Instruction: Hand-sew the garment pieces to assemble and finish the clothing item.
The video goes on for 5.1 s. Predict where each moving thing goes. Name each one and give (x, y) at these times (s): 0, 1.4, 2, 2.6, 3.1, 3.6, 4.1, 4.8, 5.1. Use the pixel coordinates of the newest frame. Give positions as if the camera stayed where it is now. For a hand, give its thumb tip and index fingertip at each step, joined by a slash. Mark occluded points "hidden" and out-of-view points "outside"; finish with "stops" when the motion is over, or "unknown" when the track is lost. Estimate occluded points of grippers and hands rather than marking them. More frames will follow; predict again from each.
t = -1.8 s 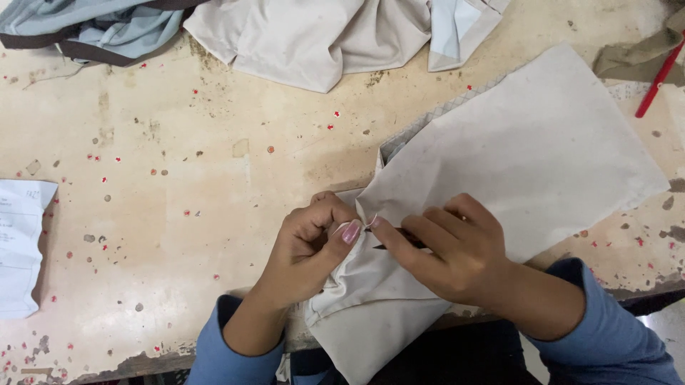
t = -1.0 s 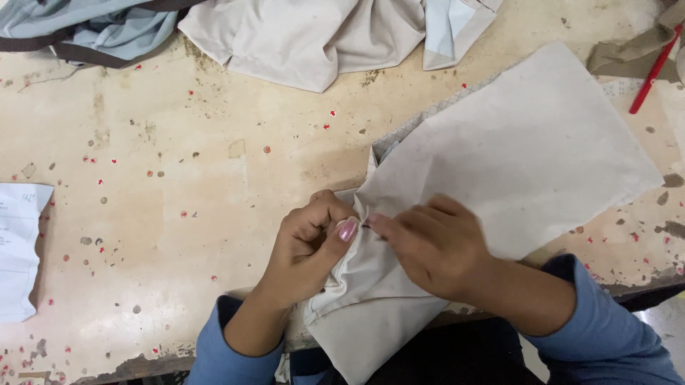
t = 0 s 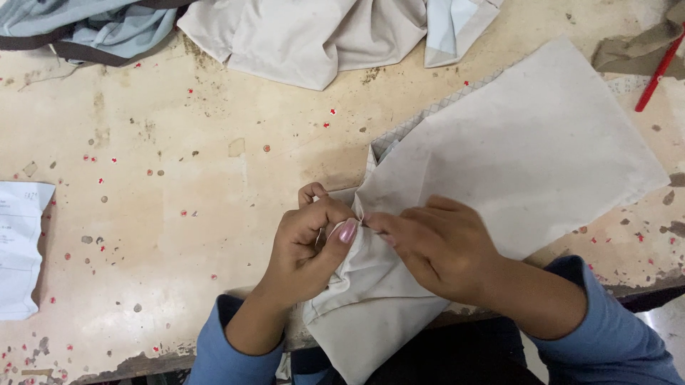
dark metal thread snips: (398, 236) (415, 250) (416, 251) (424, 246) (419, 253) (426, 237) (418, 252) (419, 240) (439, 216)
left hand: (352, 223)/(347, 241) (362, 236)/(363, 251) (363, 238)/(360, 255) (363, 236)/(353, 256) (362, 238)/(354, 259) (367, 241)/(361, 260) (374, 244)/(366, 261) (374, 236)/(364, 256) (371, 235)/(370, 252)
right hand: (396, 235)/(372, 217) (397, 243)/(389, 238) (399, 244)/(389, 238) (406, 242)/(395, 242) (397, 247)/(390, 239) (409, 234)/(393, 228) (391, 240)/(389, 236) (392, 237)/(392, 230) (411, 212)/(411, 210)

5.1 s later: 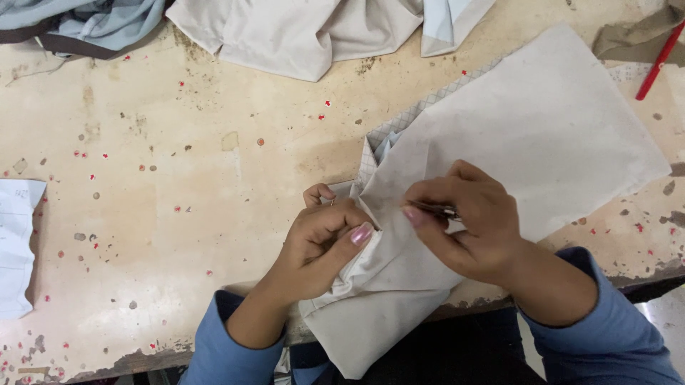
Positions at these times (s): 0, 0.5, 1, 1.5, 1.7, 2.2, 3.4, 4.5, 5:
dark metal thread snips: (437, 210) (405, 250) (405, 248) (395, 254) (371, 304) (390, 245) (464, 194) (460, 167) (383, 241)
left hand: (368, 229)/(367, 246) (355, 227)/(354, 244) (356, 226)/(353, 245) (360, 230)/(355, 249) (347, 206)/(345, 225) (351, 214)/(345, 236) (363, 213)/(356, 234) (366, 216)/(369, 230) (352, 207)/(352, 226)
right hand: (408, 205)/(408, 203) (394, 246)/(373, 229) (395, 242)/(376, 228) (387, 228)/(388, 235) (358, 298)/(355, 297) (385, 235)/(374, 231) (465, 199)/(452, 187) (439, 158)/(438, 173) (381, 241)/(354, 227)

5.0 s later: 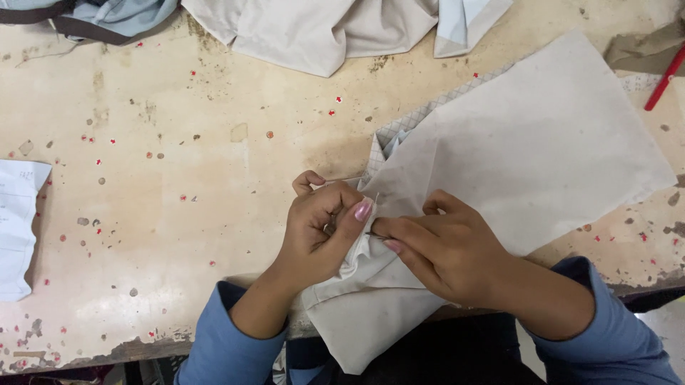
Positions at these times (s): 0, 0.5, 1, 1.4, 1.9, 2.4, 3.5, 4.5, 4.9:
dark metal thread snips: (394, 241) (395, 241) (389, 246) (381, 298) (441, 194) (387, 257) (371, 247) stops
left hand: (366, 206)/(364, 225) (363, 203)/(357, 226) (367, 206)/(363, 227) (363, 190)/(351, 218) (379, 216)/(356, 235) (359, 200)/(346, 227) (356, 185)/(365, 200) (356, 198)/(336, 223) (357, 196)/(337, 224)
right hand: (392, 241)/(366, 226) (397, 238)/(370, 224) (394, 223)/(374, 221) (367, 285)/(363, 286) (409, 197)/(423, 198) (385, 258)/(367, 246) (332, 299)/(350, 247) (369, 251)/(363, 245) (369, 250)/(365, 246)

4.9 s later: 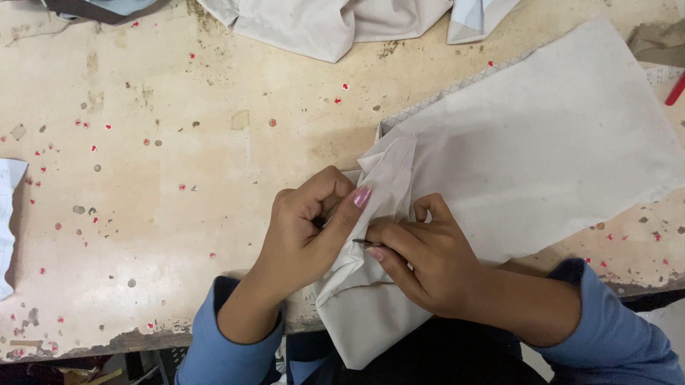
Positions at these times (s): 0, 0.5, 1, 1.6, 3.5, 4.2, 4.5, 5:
beige garment piece with patterned lining: (461, 165) (464, 166) (462, 166) (465, 168) (474, 172) (465, 170) (467, 170) (470, 175)
dark metal thread snips: (379, 247) (378, 248) (381, 244) (380, 237) (460, 227) (400, 248) (392, 270) (456, 234)
left hand: (364, 193)/(342, 222) (373, 193)/(352, 220) (370, 185)/(356, 213) (374, 186)/(358, 216) (372, 189)/(364, 216) (380, 200)/(379, 216) (381, 199)/(380, 217) (386, 205)/(382, 211)
right hand: (375, 248)/(370, 243) (383, 243)/(376, 241) (384, 264)/(369, 227) (379, 236)/(384, 230) (469, 208)/(444, 213) (384, 240)/(375, 231) (389, 233)/(381, 234) (433, 225)/(411, 213)

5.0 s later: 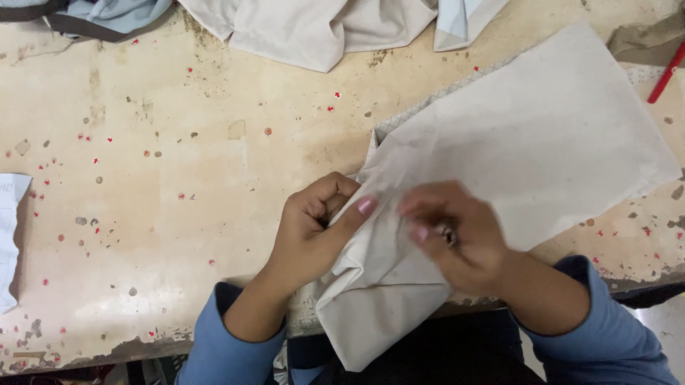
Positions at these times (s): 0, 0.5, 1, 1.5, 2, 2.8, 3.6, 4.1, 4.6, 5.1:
dark metal thread snips: (441, 228) (386, 238) (385, 237) (458, 209) (410, 238) (411, 233) (399, 224) (393, 226) stops
left hand: (375, 202)/(371, 208) (360, 195)/(370, 207) (361, 196)/(370, 206) (357, 195)/(365, 205) (368, 200)/(375, 208) (367, 200)/(378, 212) (357, 202)/(367, 213) (350, 199)/(366, 208) stops
right hand: (419, 220)/(399, 209) (384, 238)/(364, 230) (384, 238)/(366, 230) (461, 179)/(463, 174) (378, 230)/(374, 224) (400, 231)/(393, 234) (397, 225)/(376, 209) (394, 229)/(369, 214) stops

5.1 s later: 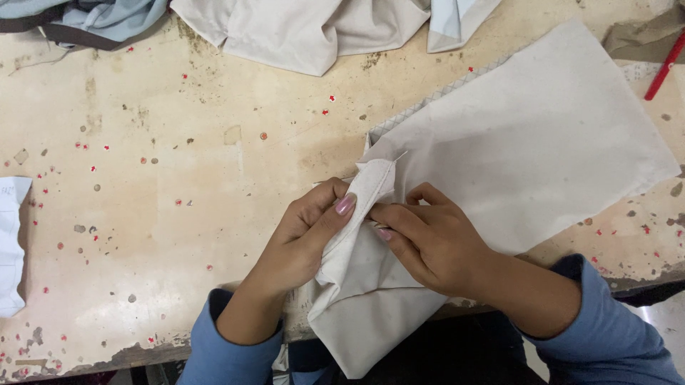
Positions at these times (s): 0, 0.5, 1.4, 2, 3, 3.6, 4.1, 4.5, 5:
dark metal thread snips: (385, 226) (387, 228) (411, 208) (382, 247) (496, 166) (415, 235) (452, 201) (411, 242) (451, 207)
left hand: (341, 196)/(357, 209) (350, 202)/(362, 216) (351, 213)/(350, 236) (353, 220)/(351, 247) (356, 213)/(324, 241) (370, 219)/(346, 245) (358, 210)/(355, 242) stops
right hand: (388, 229)/(366, 215) (389, 229)/(365, 216) (397, 213)/(387, 194) (385, 245)/(358, 234) (490, 163)/(467, 172) (389, 221)/(392, 231) (414, 198)/(411, 202) (375, 239)/(371, 225) (418, 202)/(408, 198)

